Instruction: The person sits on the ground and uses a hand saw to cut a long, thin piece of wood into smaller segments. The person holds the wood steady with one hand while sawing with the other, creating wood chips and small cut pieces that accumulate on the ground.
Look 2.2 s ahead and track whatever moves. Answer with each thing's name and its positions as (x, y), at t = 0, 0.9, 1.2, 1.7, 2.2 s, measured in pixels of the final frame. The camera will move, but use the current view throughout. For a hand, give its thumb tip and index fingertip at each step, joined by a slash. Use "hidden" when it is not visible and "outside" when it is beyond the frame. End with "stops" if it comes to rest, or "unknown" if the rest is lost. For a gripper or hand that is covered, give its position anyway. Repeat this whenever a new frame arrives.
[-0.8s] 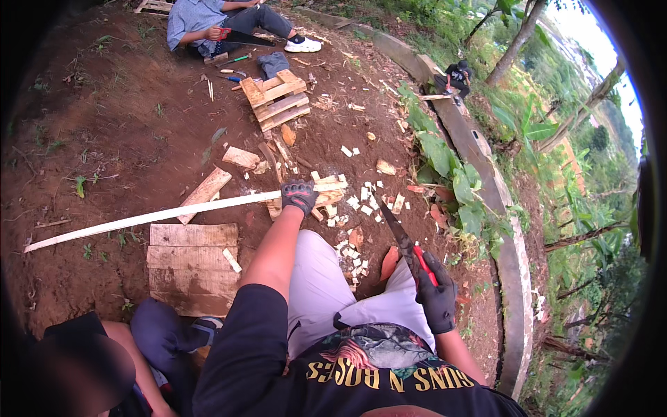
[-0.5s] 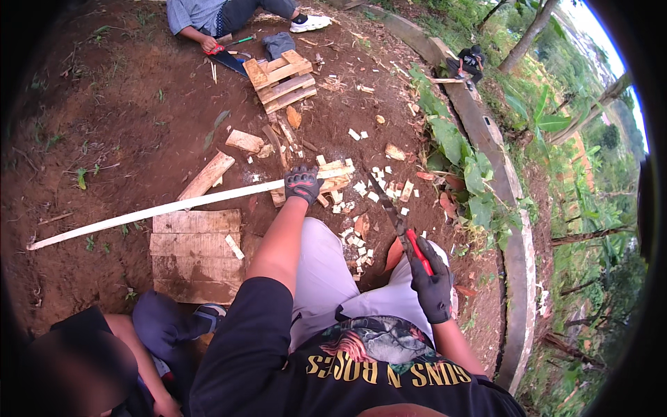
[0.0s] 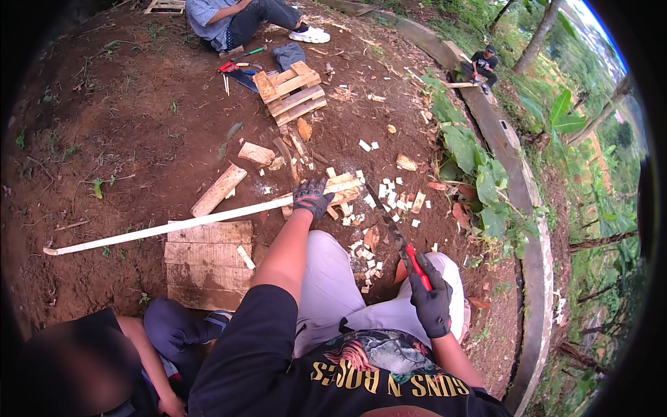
red-handled hand saw: (400, 240) (400, 226) (393, 220) (392, 253) (394, 253)
right hand: (414, 277)/(418, 259) (415, 266)/(419, 249) (410, 259)/(415, 239) (399, 281)/(403, 260) (399, 281)/(402, 257)

